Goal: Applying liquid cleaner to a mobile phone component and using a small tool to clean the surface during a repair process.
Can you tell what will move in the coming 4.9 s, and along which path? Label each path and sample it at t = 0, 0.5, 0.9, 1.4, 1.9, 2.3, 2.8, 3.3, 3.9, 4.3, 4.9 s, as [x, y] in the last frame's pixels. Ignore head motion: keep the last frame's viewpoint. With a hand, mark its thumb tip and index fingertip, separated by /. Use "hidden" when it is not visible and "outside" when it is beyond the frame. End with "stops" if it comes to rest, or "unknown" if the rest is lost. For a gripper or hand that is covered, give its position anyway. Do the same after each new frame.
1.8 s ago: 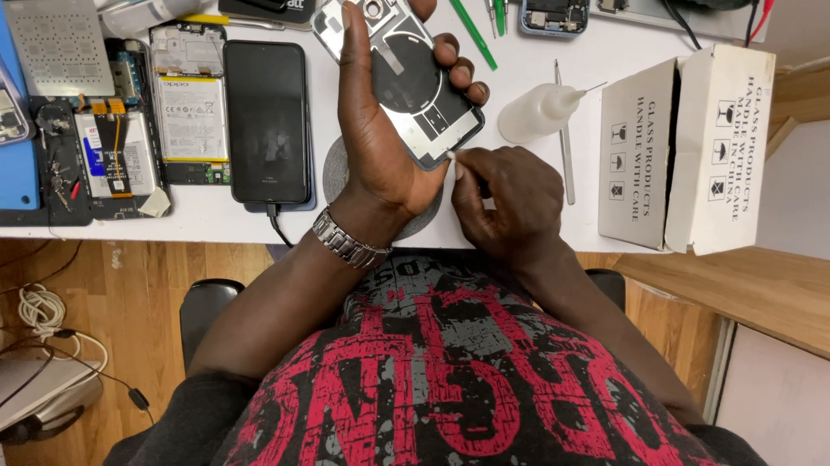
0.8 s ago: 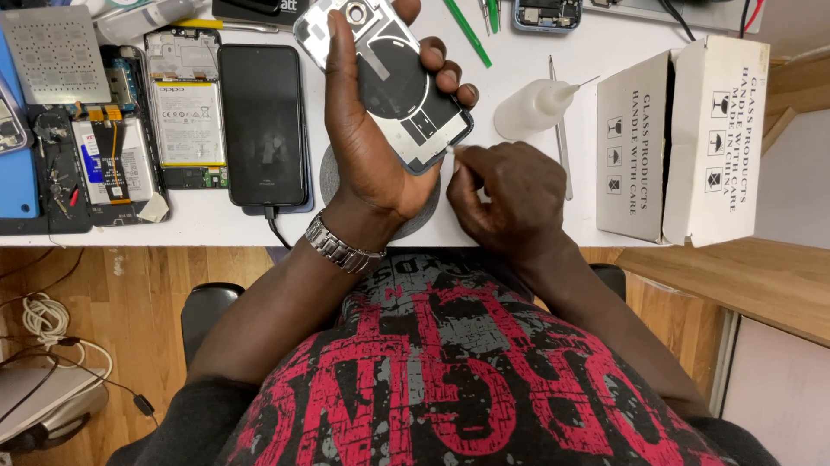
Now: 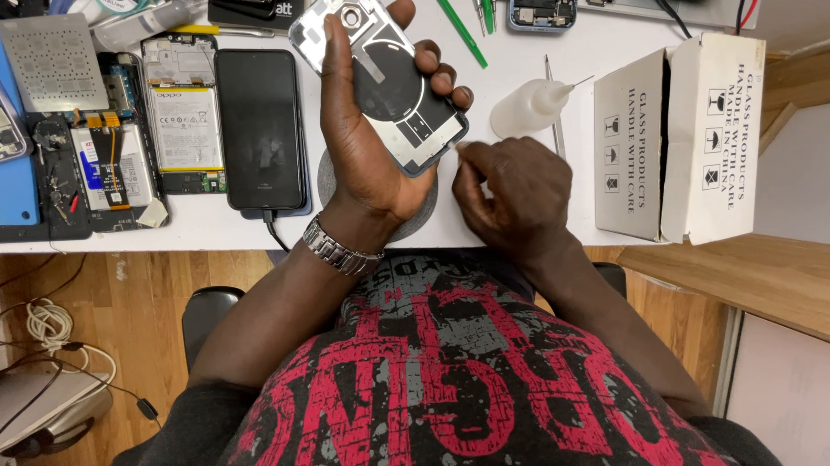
small cotton swab: [460, 149] [467, 145] [469, 162] [465, 175] [474, 166] [467, 179] [459, 177] [480, 169] [475, 161] [473, 167] [457, 178]
left hand: [330, 32]/[410, 9] [331, 34]/[408, 10] [330, 29]/[411, 11] [331, 35]/[409, 25] [335, 36]/[407, 19] [338, 32]/[415, 43] [335, 36]/[404, 23] [336, 33]/[404, 25] [338, 36]/[407, 27] [340, 39]/[407, 28] [349, 40]/[402, 29]
right hand: [473, 146]/[465, 148] [480, 144]/[470, 145] [468, 163]/[468, 155] [465, 171]/[463, 166] [460, 167]/[453, 165] [457, 171]/[460, 166] [445, 170]/[449, 170] [465, 160]/[467, 160] [456, 157]/[459, 160] [455, 166]/[453, 167] [439, 175]/[445, 175]

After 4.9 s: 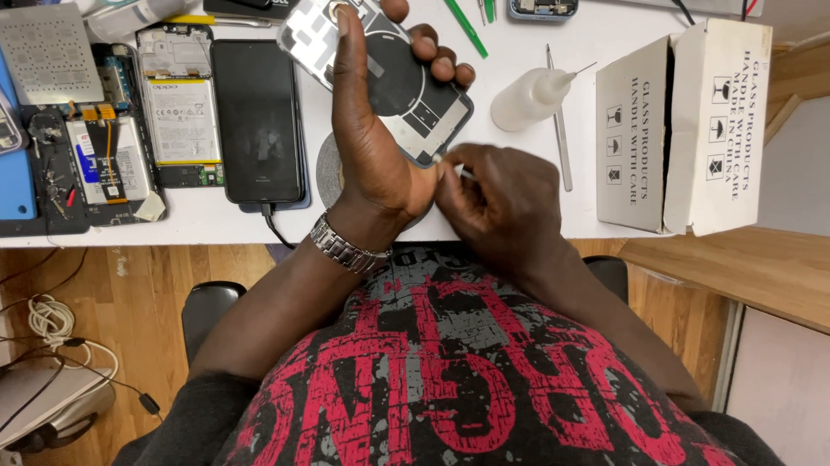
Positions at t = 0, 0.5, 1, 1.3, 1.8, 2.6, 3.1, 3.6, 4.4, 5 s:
phone back panel with charging coil: [381, 74] [387, 71] [386, 73] [411, 74] [422, 79] [442, 92] [454, 89] [458, 106] [467, 102] [474, 94]
small cotton swab: [458, 170] [451, 177] [437, 169] [432, 168] [428, 167] [433, 160] [427, 160] [439, 166] hidden hidden
left hand: [346, 25]/[401, 14] [355, 23]/[397, 14] [332, 38]/[410, 21] [330, 41]/[443, 31] [341, 33]/[469, 33] [370, 31]/[495, 54] [397, 20]/[511, 53] [429, 35]/[509, 50] [448, 31]/[513, 58] [449, 30]/[532, 60]
right hand: [440, 167]/[446, 166] [436, 168]/[443, 169] [433, 169]/[438, 172] [437, 166]/[439, 174] [433, 165]/[440, 172] [434, 162]/[441, 164] [436, 159]/[434, 160] [456, 173]/[441, 167] [481, 173]/[453, 159] [488, 170]/[473, 154]

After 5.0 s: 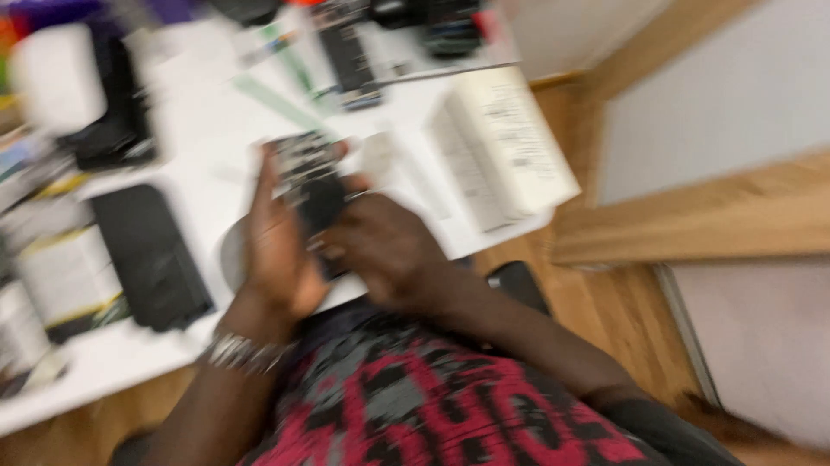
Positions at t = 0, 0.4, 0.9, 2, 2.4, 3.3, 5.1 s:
phone back panel with charging coil: [314, 194] [304, 212] [295, 222] [294, 216] [272, 213] [226, 211] [257, 215]
small cotton swab: hidden [301, 262] [282, 270] [365, 188] [396, 157] hidden hidden
translucent squeeze bottle with needle tip: [375, 158] [375, 158] [375, 158] [375, 158] [375, 158] [352, 296] [347, 197]
left hand: [269, 155]/[352, 153] [240, 163]/[333, 162] [237, 173]/[331, 169] [237, 175]/[323, 161] [189, 173]/[285, 145] [110, 208]/[209, 144] [181, 181]/[258, 130]
right hand: [342, 253]/[327, 243] [305, 264]/[308, 260] [285, 272]/[289, 277] [294, 278]/[292, 287] [388, 165]/[393, 125] [312, 331]/[312, 290] unknown

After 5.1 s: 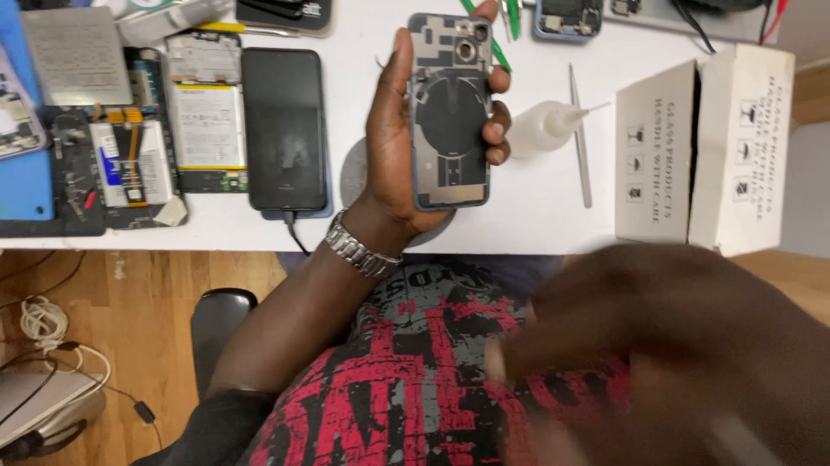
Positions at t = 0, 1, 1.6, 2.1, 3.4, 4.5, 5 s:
phone back panel with charging coil: [450, 113] [449, 123] [457, 128] [460, 133] [460, 135] [455, 137] [457, 127]
small cotton swab: hidden [416, 176] [423, 166] hidden hidden [414, 209] [437, 177]
left hand: [402, 45]/[493, 14] [420, 35]/[502, 37] [438, 42]/[515, 56] [442, 43]/[516, 62] [448, 46]/[515, 64] [443, 43]/[512, 60] [428, 34]/[510, 42]

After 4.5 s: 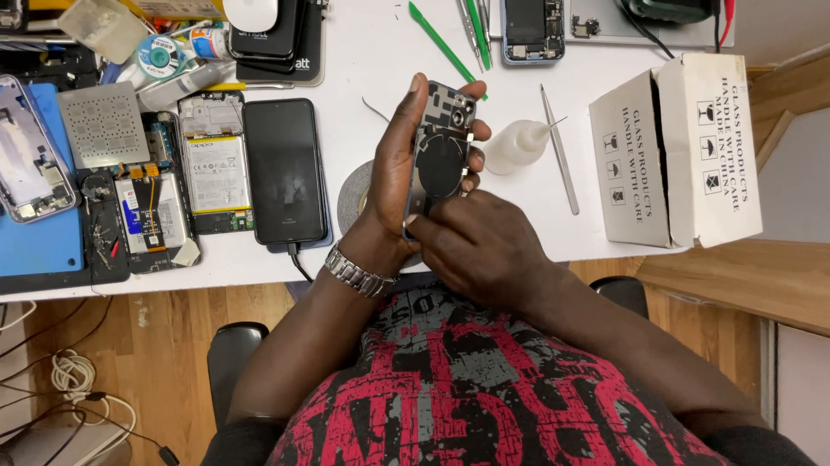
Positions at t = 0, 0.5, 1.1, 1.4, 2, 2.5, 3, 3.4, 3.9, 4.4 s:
small cotton swab: [407, 229] [423, 198] hidden hidden hidden hidden hidden [408, 236] [406, 240] [412, 218]
left hand: [418, 81]/[483, 88] [404, 74]/[479, 73] [412, 78]/[480, 82] [413, 78]/[480, 83] [415, 78]/[483, 82] [419, 79]/[484, 84] [419, 78]/[483, 83] [419, 79]/[484, 84] [407, 74]/[477, 76] [413, 91]/[474, 73]
right hand: [421, 221]/[417, 215] [435, 204]/[429, 197] [420, 214]/[419, 215] [419, 211]/[418, 211] [415, 223]/[418, 223] [420, 215]/[422, 218] [418, 215]/[420, 219] [416, 223]/[418, 225] [411, 241]/[415, 241] [423, 220]/[420, 217]

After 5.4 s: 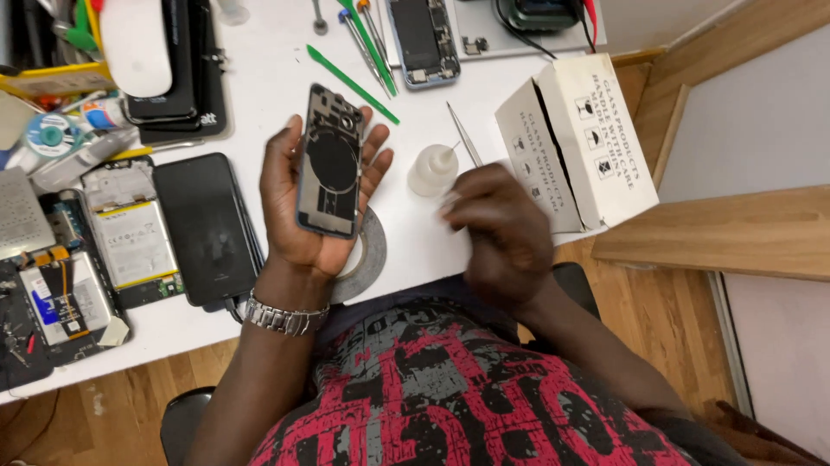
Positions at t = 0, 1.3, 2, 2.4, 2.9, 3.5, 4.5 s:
phone back panel with charging coil: [331, 160] [333, 144] [327, 141] [318, 139] [306, 149] [275, 170] [272, 168]
small cotton swab: hidden [393, 175] [403, 178] [433, 114] [420, 214] [358, 227] [349, 240]
translucent squeeze bottle with needle tip: [433, 170] [396, 212] [401, 214] [425, 155] [433, 157] stops
left hand: [297, 125]/[347, 107] [285, 137]/[345, 90] [280, 134]/[336, 87] [272, 137]/[318, 81] [302, 159]/[293, 92] [295, 172]/[277, 116] [302, 177]/[268, 114]
right hand: [464, 205]/[443, 218] [409, 199]/[389, 183] [424, 198]/[398, 186] [413, 181]/[429, 120] [439, 217]/[432, 206] [363, 232]/[360, 229] [358, 239]/[355, 237]

